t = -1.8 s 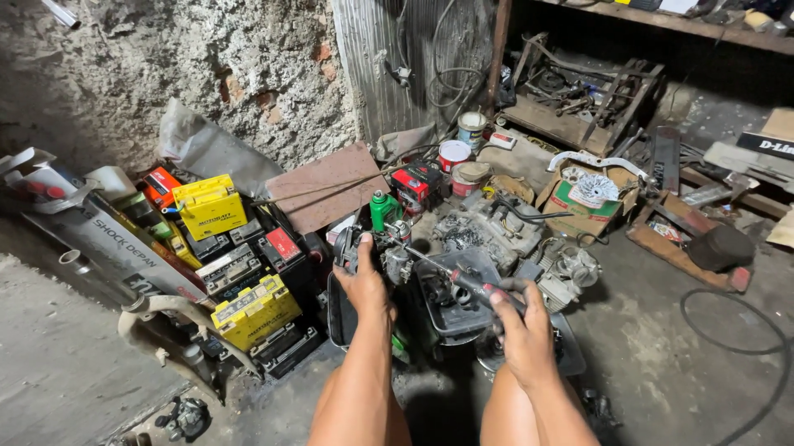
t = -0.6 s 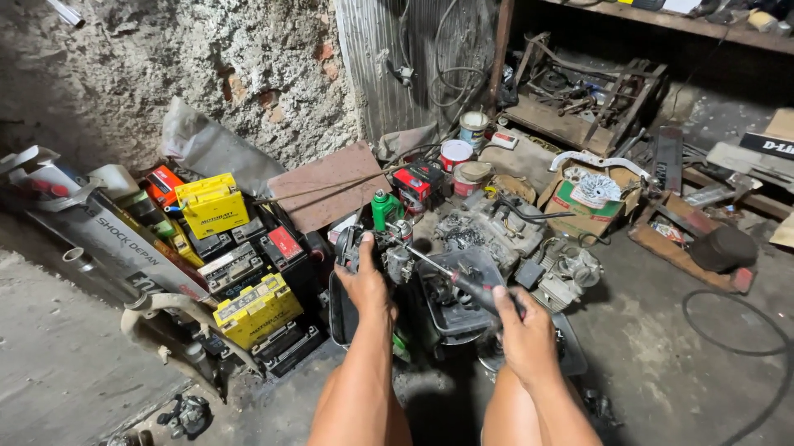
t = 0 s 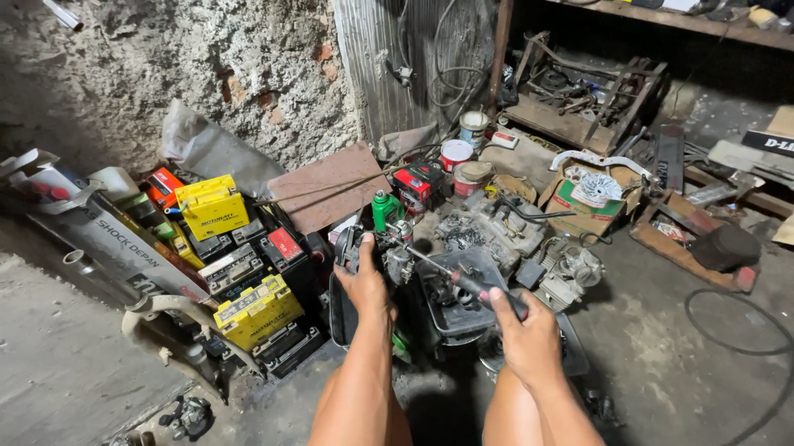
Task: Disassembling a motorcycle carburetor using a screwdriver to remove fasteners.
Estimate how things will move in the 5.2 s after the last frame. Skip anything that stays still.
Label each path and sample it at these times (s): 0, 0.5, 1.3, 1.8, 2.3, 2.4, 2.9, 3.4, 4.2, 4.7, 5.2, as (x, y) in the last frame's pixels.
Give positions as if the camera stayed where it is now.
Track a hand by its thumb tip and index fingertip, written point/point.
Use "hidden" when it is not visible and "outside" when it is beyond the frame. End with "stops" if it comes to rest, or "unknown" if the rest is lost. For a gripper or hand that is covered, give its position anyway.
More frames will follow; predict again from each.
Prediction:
right hand: (494, 292)/(496, 311) (498, 290)/(490, 311) (503, 290)/(493, 300) (491, 298)/(497, 295) (488, 298)/(493, 300) (492, 291)/(487, 304) (494, 291)/(484, 305) (495, 291)/(491, 305) stops

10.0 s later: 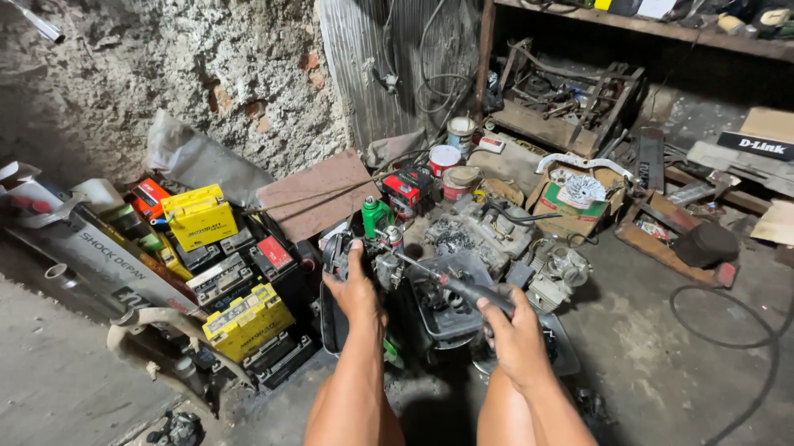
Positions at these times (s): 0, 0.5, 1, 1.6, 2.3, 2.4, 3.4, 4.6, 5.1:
black and red screwdriver: (452, 282) (452, 282) (450, 282) (449, 281) (445, 266) (443, 265) stops
right hand: (483, 299)/(488, 295) (477, 299)/(486, 300) (485, 292)/(480, 298) (478, 296)/(480, 300) (476, 268)/(474, 282) (474, 263)/(472, 271) (466, 263)/(463, 281) (454, 274)/(461, 263) (458, 264)/(462, 268)

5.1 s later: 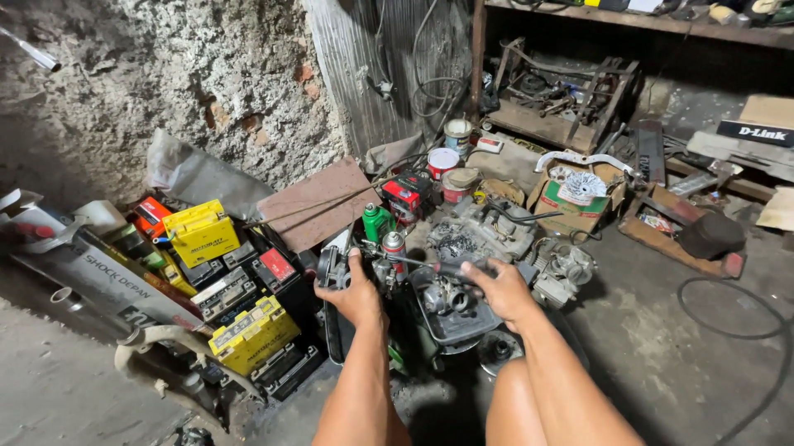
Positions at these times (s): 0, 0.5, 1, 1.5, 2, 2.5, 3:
black and red screwdriver: (442, 268) (443, 269) (442, 270) (442, 271) (442, 269) (434, 286) (473, 269)
left hand: (360, 253)/(320, 278) (359, 253)/(319, 280) (358, 252)/(318, 281) (358, 252)/(322, 279) (359, 254)/(329, 284) (352, 250)/(331, 278) (336, 254)/(331, 274)
right hand: (461, 268)/(466, 272) (461, 266)/(463, 275) (464, 273)/(467, 279) (470, 267)/(469, 276) (467, 265)/(466, 271) (460, 302)/(452, 290) (464, 276)/(459, 271)

